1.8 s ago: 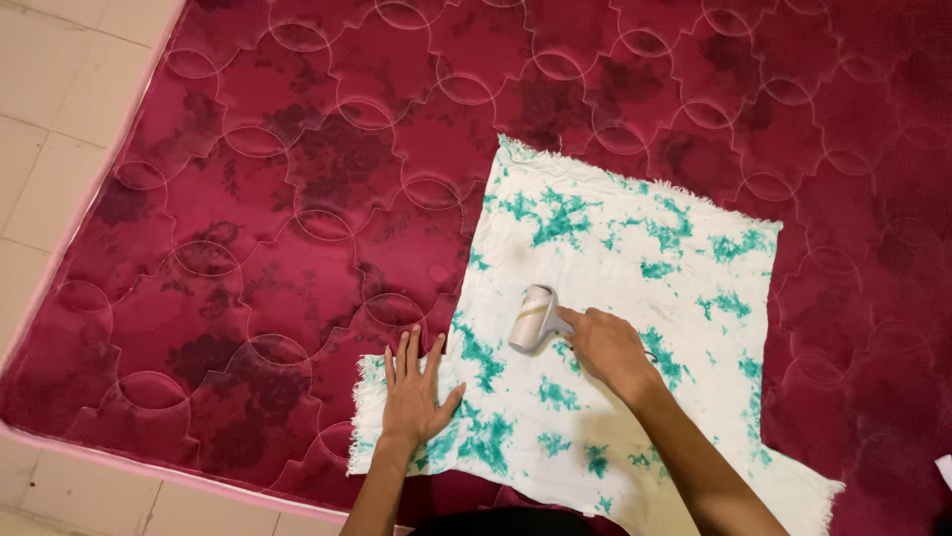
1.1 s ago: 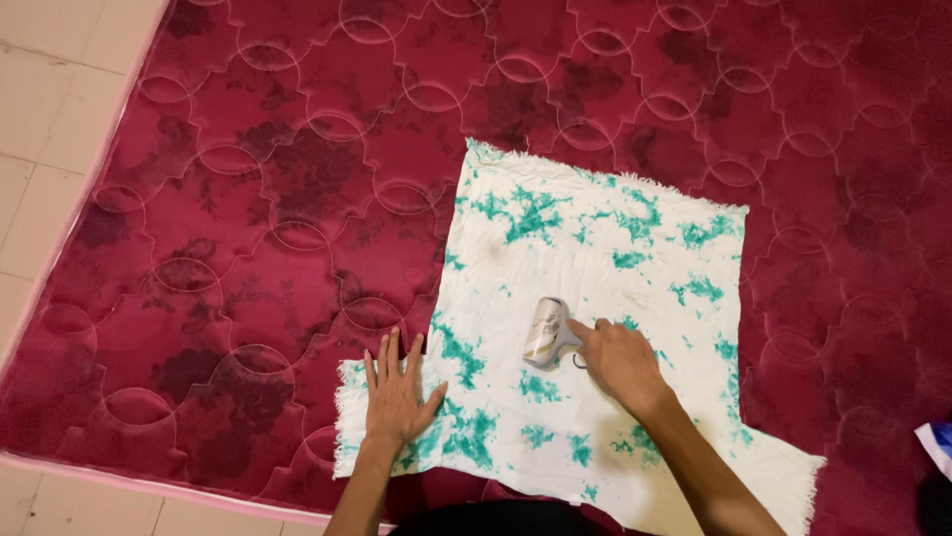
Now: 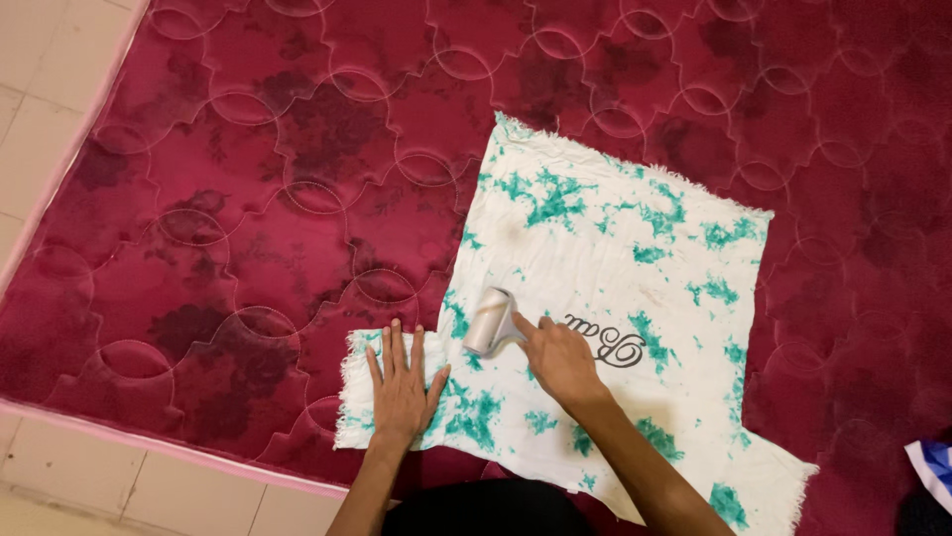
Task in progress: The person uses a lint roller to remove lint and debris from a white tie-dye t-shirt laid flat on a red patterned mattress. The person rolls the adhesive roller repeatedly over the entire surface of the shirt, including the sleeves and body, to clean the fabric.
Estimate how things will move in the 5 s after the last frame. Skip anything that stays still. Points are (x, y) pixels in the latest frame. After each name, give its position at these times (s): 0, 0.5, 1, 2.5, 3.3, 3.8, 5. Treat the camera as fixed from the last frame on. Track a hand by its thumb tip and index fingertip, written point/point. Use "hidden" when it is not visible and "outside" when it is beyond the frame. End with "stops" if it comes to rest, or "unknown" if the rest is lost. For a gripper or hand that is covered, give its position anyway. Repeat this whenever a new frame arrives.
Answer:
gray-handled lint roller: (500, 326) (493, 320) (469, 309) (547, 344) (512, 329) (461, 302) (516, 359)
left hand: (446, 368)/(414, 327) (445, 368)/(412, 328) (445, 368)/(412, 327) (443, 361)/(436, 318) (450, 386)/(434, 341) (452, 386)/(434, 340) (450, 410)/(421, 367)
right hand: (521, 344)/(518, 315) (509, 334)/(506, 307) (496, 318)/(485, 296) (571, 362)/(566, 331) (532, 345)/(529, 315) (481, 320)/(480, 290) (536, 378)/(532, 342)

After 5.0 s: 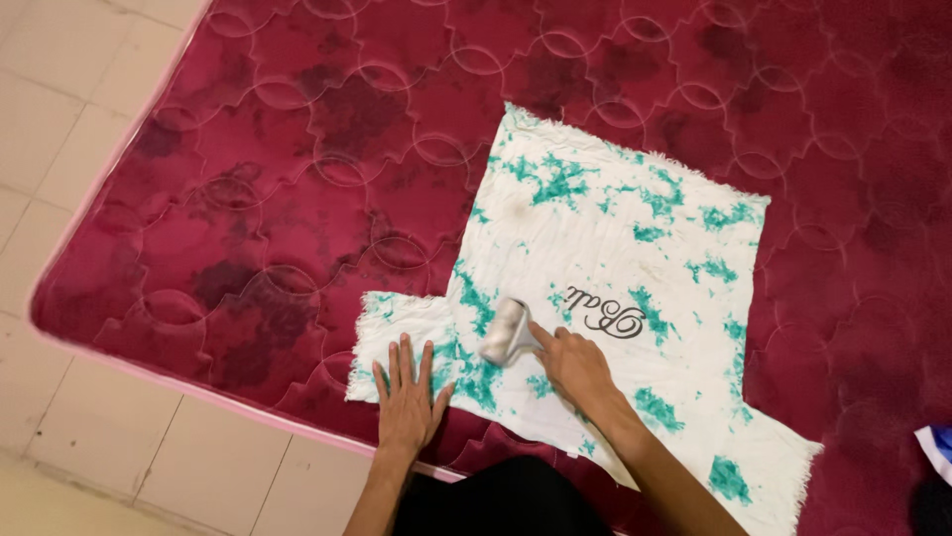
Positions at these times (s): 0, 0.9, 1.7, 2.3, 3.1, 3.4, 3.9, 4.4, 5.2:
gray-handled lint roller: (516, 337) (464, 313) (459, 313) (508, 330) (519, 361) (502, 354) (467, 339) (465, 333) (512, 386)
left hand: (452, 385)/(426, 341) (441, 382)/(414, 337) (442, 381)/(415, 337) (443, 380)/(415, 335) (443, 379)/(416, 333) (443, 378)/(414, 333) (438, 377)/(413, 331) (417, 372)/(397, 339) (415, 377)/(393, 342)
right hand: (535, 355)/(532, 321) (491, 330)/(486, 301) (482, 330)/(479, 298) (529, 350)/(526, 319) (539, 380)/(534, 349) (530, 368)/(517, 339) (492, 357)/(489, 327) (489, 348)/(484, 319) (532, 400)/(528, 368)

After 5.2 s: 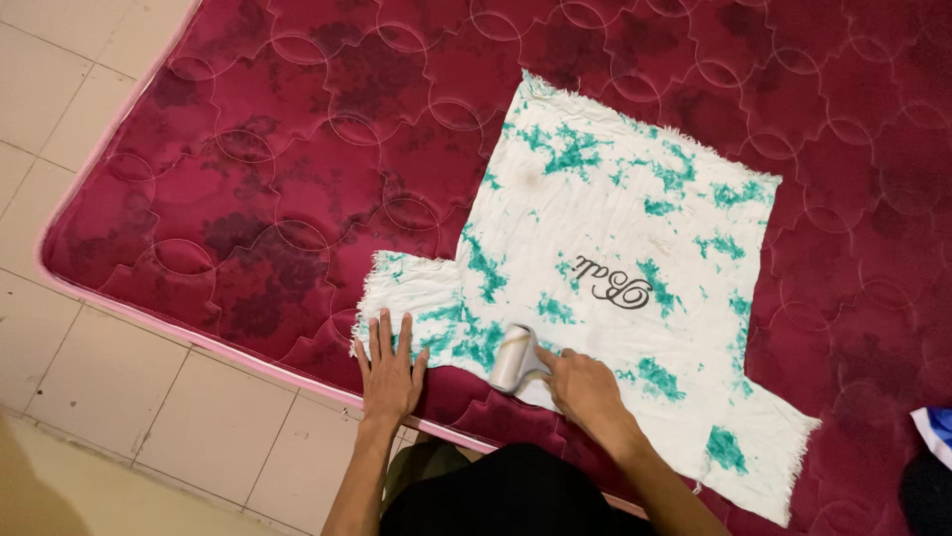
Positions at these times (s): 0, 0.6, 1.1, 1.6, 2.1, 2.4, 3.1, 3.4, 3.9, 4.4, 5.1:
gray-handled lint roller: (524, 360) (515, 360) (517, 363) (493, 354) (516, 382) (517, 380) (533, 322) stops
left hand: (426, 350)/(406, 314) (424, 351)/(407, 311) (421, 350)/(406, 312) (421, 352)/(404, 313) (432, 322)/(430, 293) (447, 309)/(434, 273) (397, 274)/(392, 249) (401, 269)/(395, 253) (405, 255)/(397, 254) (406, 255)/(397, 253) (433, 318)/(437, 288)
right hand: (541, 378)/(539, 347) (530, 369)/(525, 346) (527, 378)/(527, 353) (508, 370)/(508, 339) (530, 401)/(530, 368) (532, 407)/(535, 372) (512, 368)/(554, 342) (433, 366)/(450, 333) (377, 361)/(374, 353) (367, 364)/(367, 356) (497, 370)/(509, 359)

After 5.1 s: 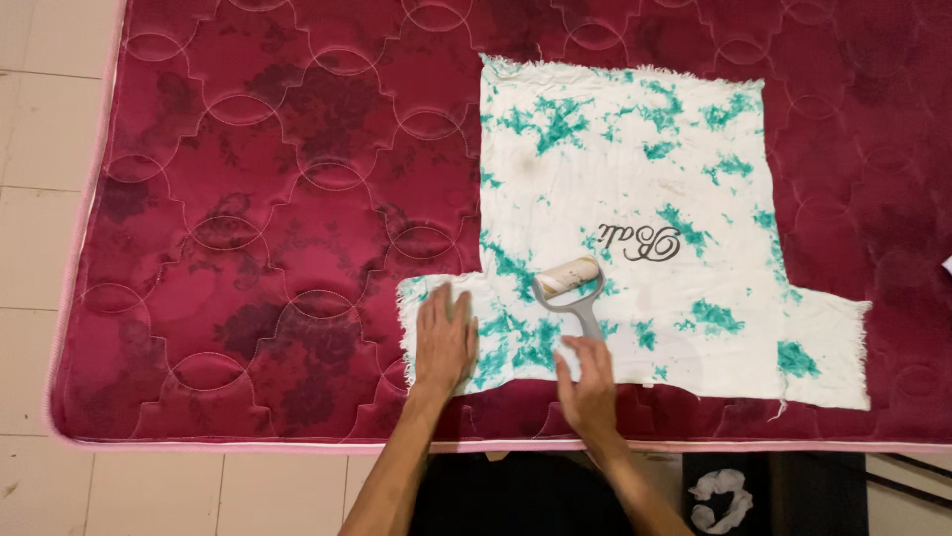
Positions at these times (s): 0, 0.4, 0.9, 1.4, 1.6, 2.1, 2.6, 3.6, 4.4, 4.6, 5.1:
gray-handled lint roller: (576, 299) (582, 307) (577, 312) (497, 346) (495, 347) (481, 306) (495, 328) (488, 289) (499, 336) (506, 369) (503, 360)
left hand: (471, 326)/(463, 295) (483, 329)/(439, 283) (483, 326)/(438, 284) (506, 377)/(480, 353) (514, 382)/(474, 354) (496, 342)/(467, 305) (508, 366)/(481, 330) (504, 327)/(475, 292) (512, 377)/(487, 343) (518, 413)/(490, 379) (510, 404)/(486, 367)
right hand: (557, 356)/(563, 340) (588, 350)/(599, 323) (567, 357)/(584, 326) (505, 379)/(500, 354) (522, 379)/(511, 363) (560, 334)/(559, 328) (551, 339)/(555, 331) (551, 335)/(554, 328) stops

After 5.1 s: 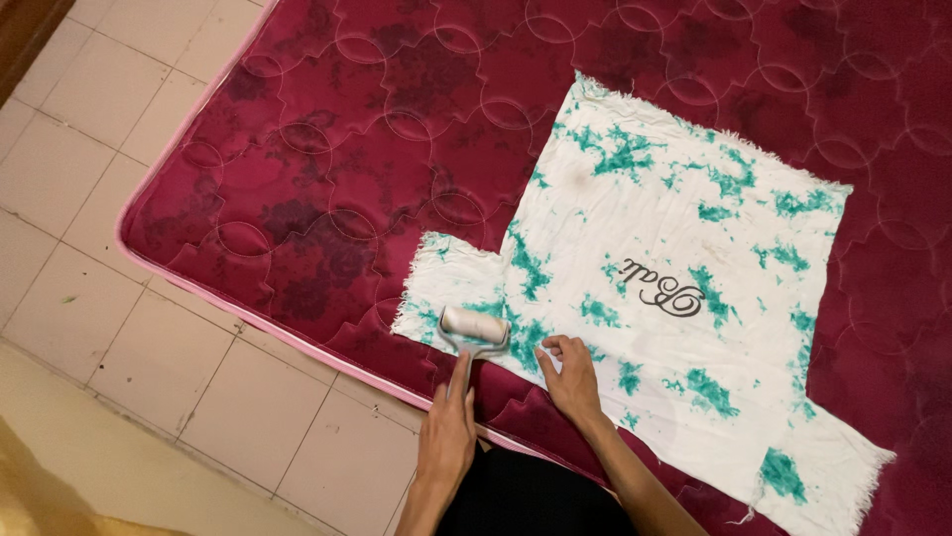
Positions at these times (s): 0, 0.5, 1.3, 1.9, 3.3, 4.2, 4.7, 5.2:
gray-handled lint roller: (472, 339) (468, 340) (466, 334) (461, 358) (473, 288) (476, 252) (445, 301) (449, 257)
left hand: (469, 393)/(462, 351) (466, 392)/(456, 353) (468, 387)/(457, 346) (463, 411)/(451, 368) (479, 335)/(466, 294) (479, 300)/(468, 257) (450, 350)/(439, 311) (458, 305)/(443, 262)
right hand: (537, 352)/(545, 346) (537, 352)/(545, 344) (538, 351)/(545, 343) (538, 352)/(545, 345) (491, 376)/(490, 348) stops

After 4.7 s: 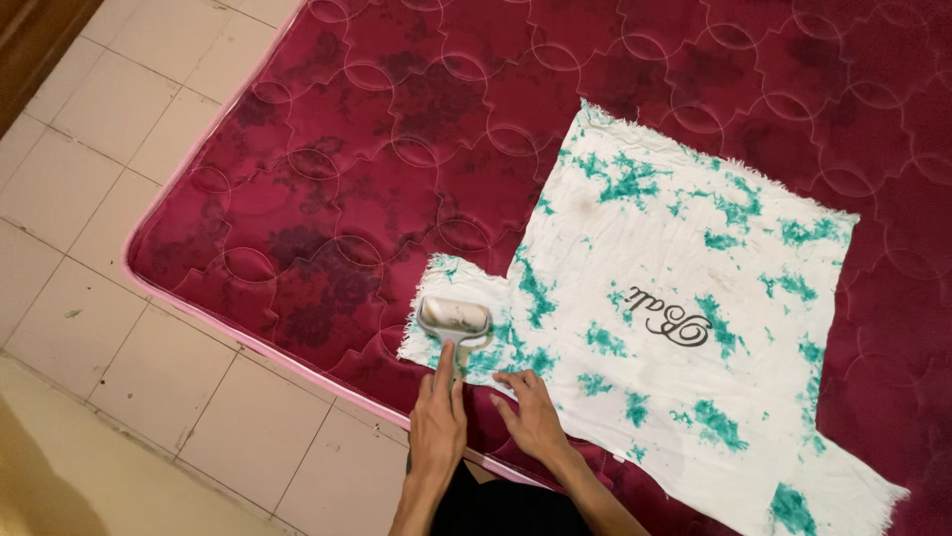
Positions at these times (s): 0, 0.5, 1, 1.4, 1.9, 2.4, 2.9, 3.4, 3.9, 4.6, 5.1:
gray-handled lint roller: (452, 328) (456, 281) (454, 298) (460, 268) (452, 305) (453, 302) (453, 300) (443, 339) (444, 323) (434, 355) (434, 369)
left hand: (458, 378)/(446, 338) (465, 330)/(450, 287) (464, 351)/(448, 307) (468, 316)/(454, 274) (455, 355)/(442, 313) (455, 349)/(444, 310) (458, 348)/(445, 311) (447, 392)/(435, 352) (446, 374)/(433, 334) (434, 410)/(422, 368) (432, 429)/(419, 383)

